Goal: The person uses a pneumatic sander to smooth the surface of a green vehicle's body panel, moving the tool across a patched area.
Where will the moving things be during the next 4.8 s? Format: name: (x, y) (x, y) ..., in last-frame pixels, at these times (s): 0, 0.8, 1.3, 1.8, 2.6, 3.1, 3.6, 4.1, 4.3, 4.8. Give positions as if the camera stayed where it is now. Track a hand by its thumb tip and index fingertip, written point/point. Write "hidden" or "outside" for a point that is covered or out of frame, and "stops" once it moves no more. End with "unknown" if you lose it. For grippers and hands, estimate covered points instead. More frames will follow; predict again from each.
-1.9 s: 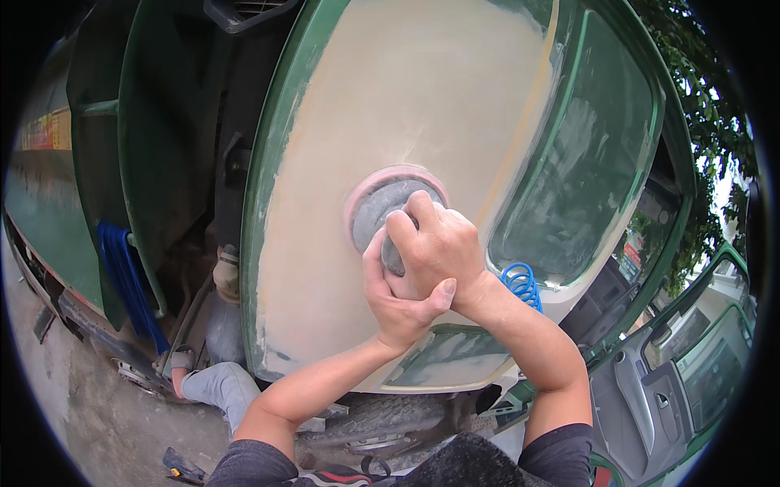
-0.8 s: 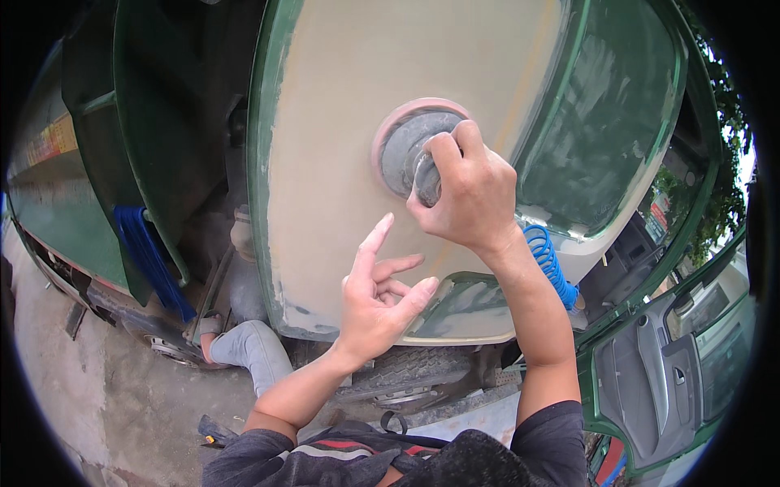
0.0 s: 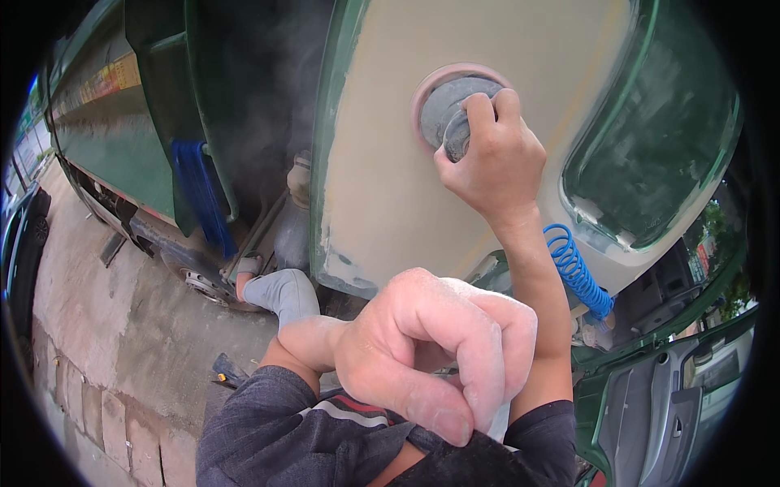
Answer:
grey pneumatic orbital sander with pink pad: (461, 117) (482, 126) (462, 180) (471, 168) (463, 179) (445, 222) (443, 219) (454, 204) (402, 214) (432, 221)
blue coiled air hose: (578, 275) (585, 273) (563, 292) (558, 294) (556, 298) (548, 304) (540, 297) (529, 277) (506, 273) (492, 267)
left hand: (445, 452)/(465, 436) (499, 199)/(444, 116) (472, 258)/(427, 175) (472, 251)/(429, 169) (461, 251)/(421, 171) (448, 283)/(416, 205) (441, 284)/(419, 211) (461, 286)/(447, 212) (431, 290)/(413, 222) (451, 286)/(443, 224)
right hand: (451, 146)/(472, 120) (458, 146)/(477, 130) (439, 194)/(460, 195) (437, 188)/(459, 190) (440, 188)/(459, 191) (428, 223)/(446, 226) (426, 226)/(444, 217) (430, 217)/(454, 202) (403, 229)/(420, 209) (412, 231)/(441, 218)

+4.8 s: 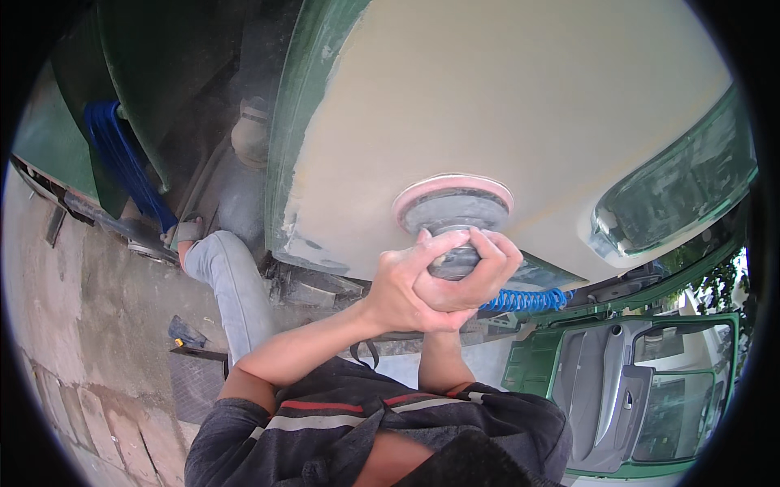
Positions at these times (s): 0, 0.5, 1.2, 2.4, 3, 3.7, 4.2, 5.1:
grey pneumatic orbital sander with pink pad: (453, 224) (476, 213) (358, 240) (566, 127) (410, 242) (547, 164) (479, 207) (413, 246)
blue coiled air hose: (526, 300) (519, 311) (463, 305) (551, 342) (505, 308) hidden hidden (519, 312)
left hand: (468, 306)/(468, 231) (478, 306)/(480, 224) (379, 312)/(350, 248) (599, 256)/(587, 135) (418, 321)/(403, 251) (578, 279)/(581, 171) (680, 193)/(664, 76) (406, 316)/(381, 238)
right hand: (423, 231)/(470, 226) (439, 218)/(489, 220) (336, 252)/(353, 241) (514, 163)/(565, 141) (388, 258)/(412, 248) (542, 166)/(583, 151) unknown

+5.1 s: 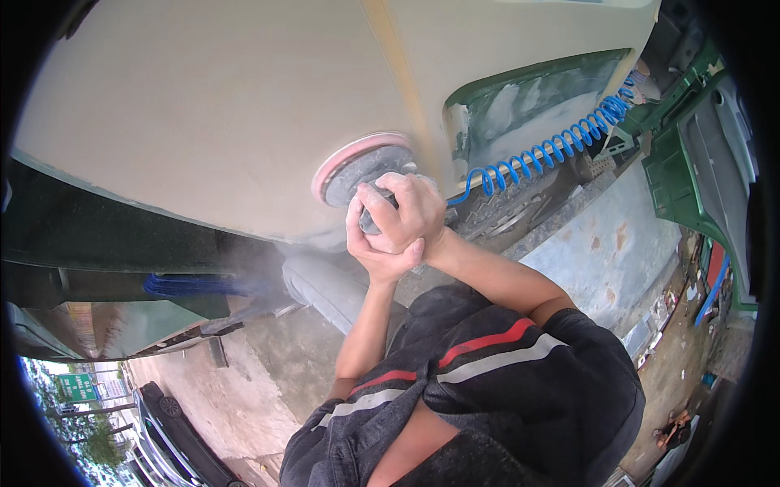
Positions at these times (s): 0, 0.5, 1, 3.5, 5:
grey pneumatic orbital sander with pink pad: (369, 180) (305, 139) hidden (341, 158) (288, 103)
blue coiled air hose: (555, 149) (546, 130) hidden (578, 147) (604, 95)
left hand: (423, 243)/(353, 192) (364, 225)/(289, 152) unknown
right hand: (364, 207)/(363, 190) (302, 175)/(297, 159) unknown

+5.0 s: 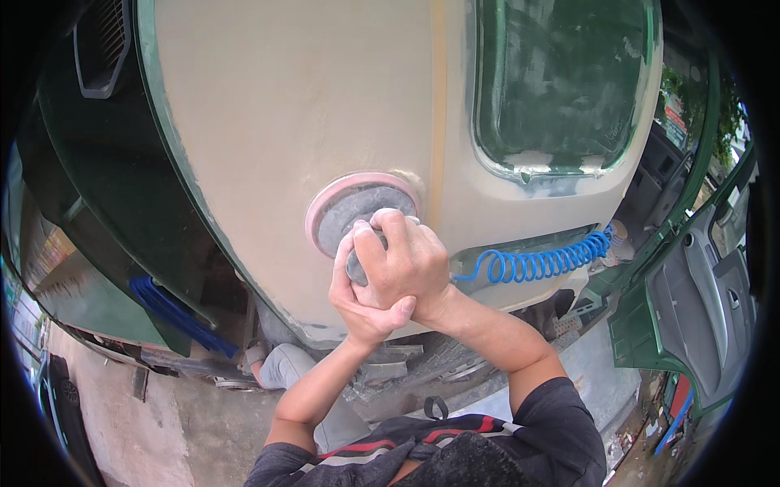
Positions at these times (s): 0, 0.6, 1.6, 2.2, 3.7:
grey pneumatic orbital sander with pink pad: (363, 224) (371, 225) (336, 37) hidden (368, 294)
blue coiled air hose: (546, 262) (540, 270) (585, 225) hidden (517, 302)
left hand: (414, 300)/(356, 227) (422, 301)/(361, 227) (439, 65)/(376, 25) outside (391, 351)/(356, 296)
right hand: (359, 250)/(366, 236) (366, 253)/(372, 234) (355, 64)/(370, 18) outside (357, 315)/(369, 295)

